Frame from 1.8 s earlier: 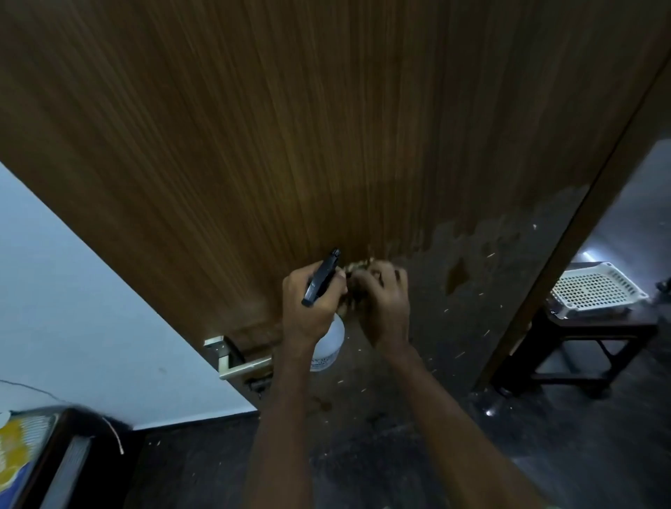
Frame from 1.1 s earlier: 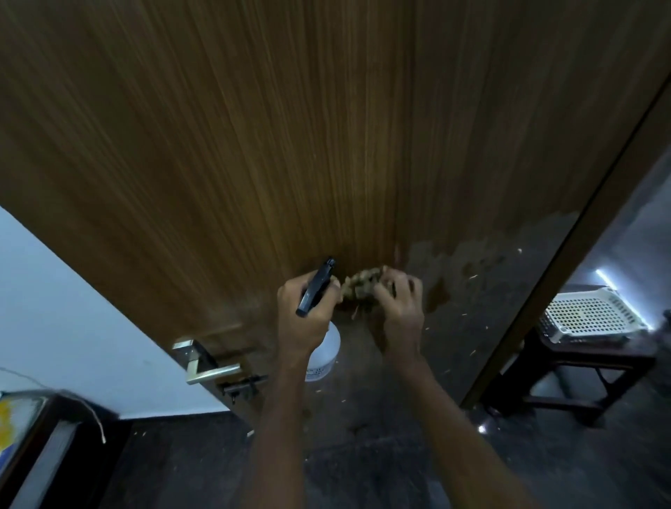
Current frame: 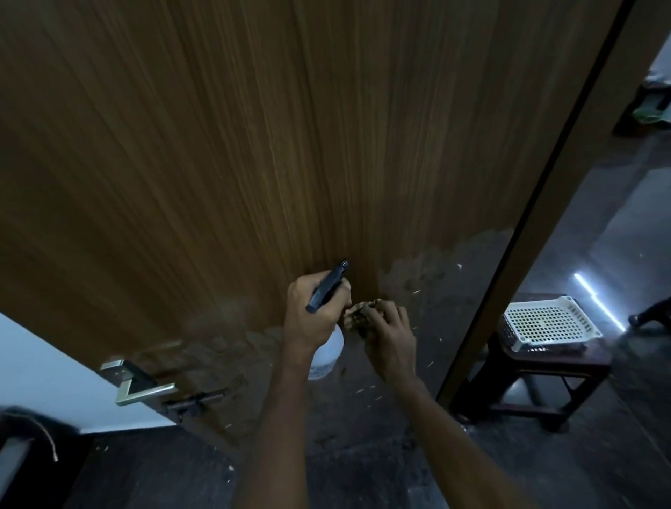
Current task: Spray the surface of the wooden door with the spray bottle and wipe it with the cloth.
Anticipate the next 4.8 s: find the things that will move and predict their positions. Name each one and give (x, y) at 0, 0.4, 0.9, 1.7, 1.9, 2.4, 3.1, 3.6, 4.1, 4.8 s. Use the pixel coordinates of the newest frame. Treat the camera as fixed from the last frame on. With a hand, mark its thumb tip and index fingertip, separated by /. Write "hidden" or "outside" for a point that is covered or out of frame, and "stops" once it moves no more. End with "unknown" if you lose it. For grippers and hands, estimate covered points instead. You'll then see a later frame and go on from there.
white spray bottle with black nozzle: (327, 344) (351, 343) (386, 338) (432, 324) (442, 315) (459, 308) (449, 330) (445, 353) (435, 380) (431, 381)
brown checked cloth: (360, 316) (377, 315) (402, 306) (449, 277) (459, 278) (485, 256) (464, 295) (463, 319) (465, 301) (461, 299)
left hand: (343, 283)/(341, 301) (364, 281)/(361, 300) (401, 277)/(396, 298) (445, 263)/(442, 282) (459, 255)/(460, 273) (475, 251)/(476, 268) (464, 275)/(457, 293) (460, 300)/(455, 314) (458, 329)/(447, 342) (449, 331)/(446, 348)
right hand: (368, 333)/(365, 309) (381, 326)/(381, 304) (408, 321)/(408, 300) (453, 284)/(455, 268) (457, 290)/(466, 267) (493, 268)/(495, 247) (468, 305)/(469, 285) (461, 328)/(463, 310) (475, 313)/(473, 297) (476, 309)/(473, 297)

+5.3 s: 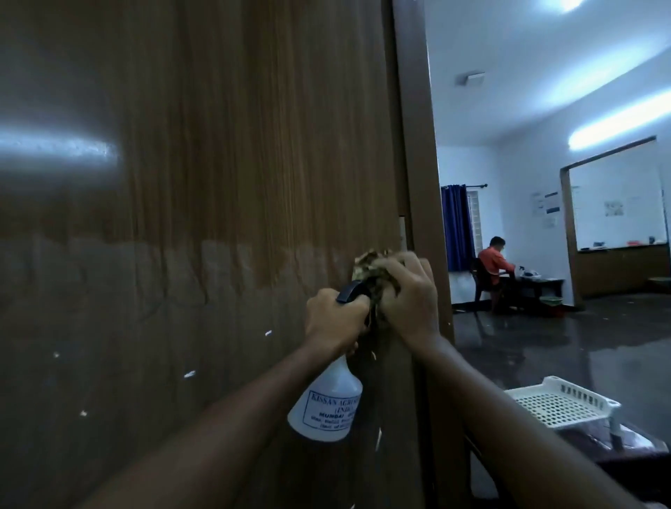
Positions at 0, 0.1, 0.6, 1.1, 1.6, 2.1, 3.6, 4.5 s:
white spray bottle with black nozzle: (332, 383) (327, 373) (284, 367) (280, 361) (230, 376) (191, 388) outside outside
brown checked cloth: (372, 273) (368, 235) (334, 235) (316, 234) (287, 218) (257, 237) (84, 308) outside
left hand: (361, 301)/(363, 317) (359, 292)/(360, 308) (315, 281)/(317, 296) (309, 273)/(306, 293) (267, 283)/(264, 299) (232, 285)/(230, 306) (35, 302)/(31, 328) outside
right hand: (391, 277)/(377, 265) (392, 240)/(376, 226) (354, 235)/(345, 213) (336, 236)/(326, 217) (307, 223)/(299, 201) (279, 243)/(269, 227) (92, 319)/(72, 293) outside

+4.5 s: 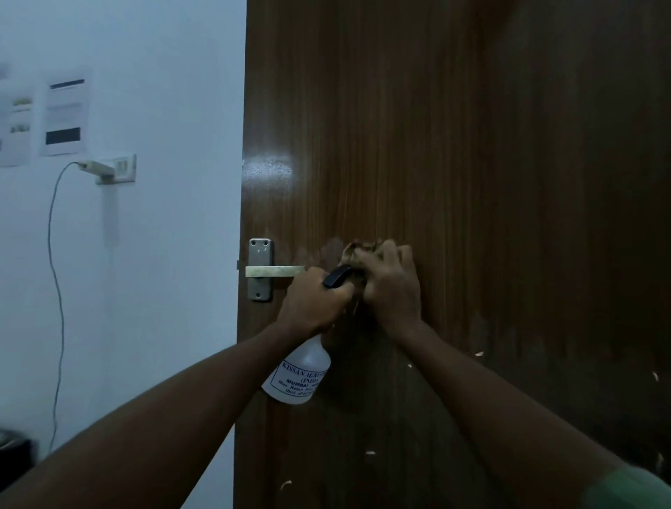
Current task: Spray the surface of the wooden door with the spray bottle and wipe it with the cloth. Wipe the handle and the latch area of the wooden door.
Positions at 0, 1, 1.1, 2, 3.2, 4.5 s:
white spray bottle with black nozzle: (303, 357) (249, 359) (240, 360) (214, 357) (216, 356) (212, 362)
brown checked cloth: (356, 260) (315, 271) (312, 266) (308, 283) (326, 283) (260, 283)
left hand: (346, 284)/(341, 300) (291, 280)/(291, 295) (284, 284)/(283, 299) (247, 275)/(248, 298) (252, 276)/(247, 300) (239, 277)/(237, 302)
right hand: (370, 272)/(362, 252) (323, 281)/(313, 261) (329, 263)/(311, 246) (266, 252)/(280, 269) (277, 258)/(286, 267) (267, 284)/(246, 277)

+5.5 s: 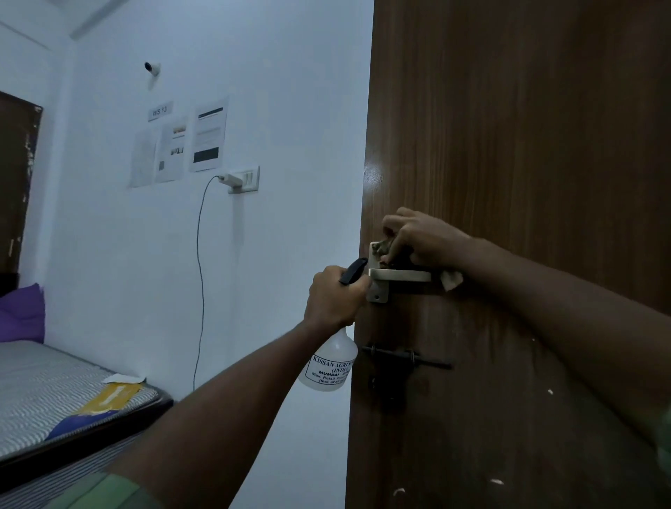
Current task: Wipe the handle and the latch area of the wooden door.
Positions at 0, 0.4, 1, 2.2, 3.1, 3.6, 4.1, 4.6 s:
white spray bottle with black nozzle: (333, 348) (326, 350) (320, 348) (326, 373) (308, 348) (304, 351) (301, 363) (319, 371)
brown checked cloth: (409, 259) (392, 240) (404, 283) (403, 294) (389, 296) (393, 301) (398, 307) (394, 315)
left hand: (366, 275)/(357, 300) (370, 286)/(355, 306) (355, 285)/(346, 303) (357, 306)/(350, 327) (329, 285)/(328, 302) (320, 286)/(325, 303) (328, 296)/(329, 315) (345, 304)/(346, 322)
right hand: (405, 254)/(382, 258) (394, 237)/(378, 225) (373, 261)/(350, 266) (397, 305)/(383, 290) (349, 285)/(352, 295) (354, 275)/(354, 275) (368, 292)/(369, 304) (403, 318)/(390, 305)

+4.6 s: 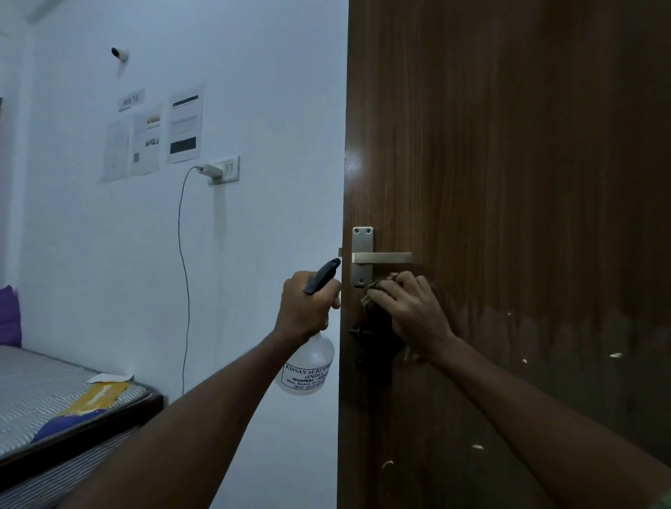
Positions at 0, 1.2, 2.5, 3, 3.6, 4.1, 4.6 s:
white spray bottle with black nozzle: (309, 353) (324, 348) (333, 353) (338, 344) (339, 336) (331, 342) (343, 360)
brown checked cloth: (381, 296) (376, 290) (392, 304) (411, 299) (402, 304) (410, 318) (457, 324)
left hand: (332, 286)/(334, 304) (346, 281)/(350, 300) (350, 285)/(350, 305) (357, 276)/(355, 295) (358, 269)/(355, 288) (356, 275)/(350, 295) (366, 291)/(365, 309)
right hand: (389, 298)/(377, 287) (383, 276)/(391, 258) (378, 247)/(378, 254) (407, 247)/(404, 251) (380, 246)/(380, 254) (390, 245)/(392, 254) (413, 277)/(409, 271)

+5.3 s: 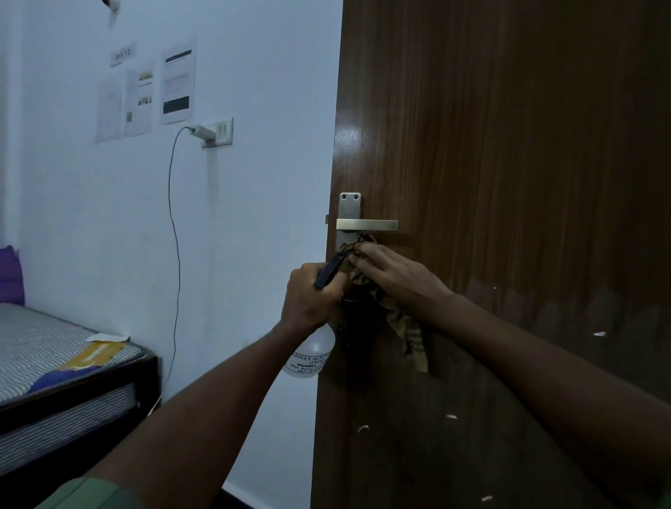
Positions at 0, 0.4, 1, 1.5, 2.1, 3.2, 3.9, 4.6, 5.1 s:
white spray bottle with black nozzle: (312, 340) (300, 350) (286, 366) (272, 400) (279, 401) (261, 419) (264, 402) (279, 403) (296, 399)
brown checked cloth: (390, 304) (389, 310) (388, 304) (351, 321) (352, 349) (356, 324) (338, 325) (368, 363) (388, 346)
left hand: (343, 272)/(339, 293) (330, 280)/(324, 303) (327, 303)/(313, 325) (318, 339)/(296, 356) (324, 331)/(311, 356) (307, 355)/(294, 371) (295, 335)/(286, 352) (315, 336)/(307, 356) (336, 332)/(331, 350)
right hand: (382, 289)/(356, 253) (360, 286)/(336, 268) (369, 291)/(350, 282) (362, 338)/(352, 318) (363, 358)/(346, 340) (365, 310)/(359, 290) (329, 323)/(327, 314) (359, 377)/(352, 362) (387, 360)/(384, 341)

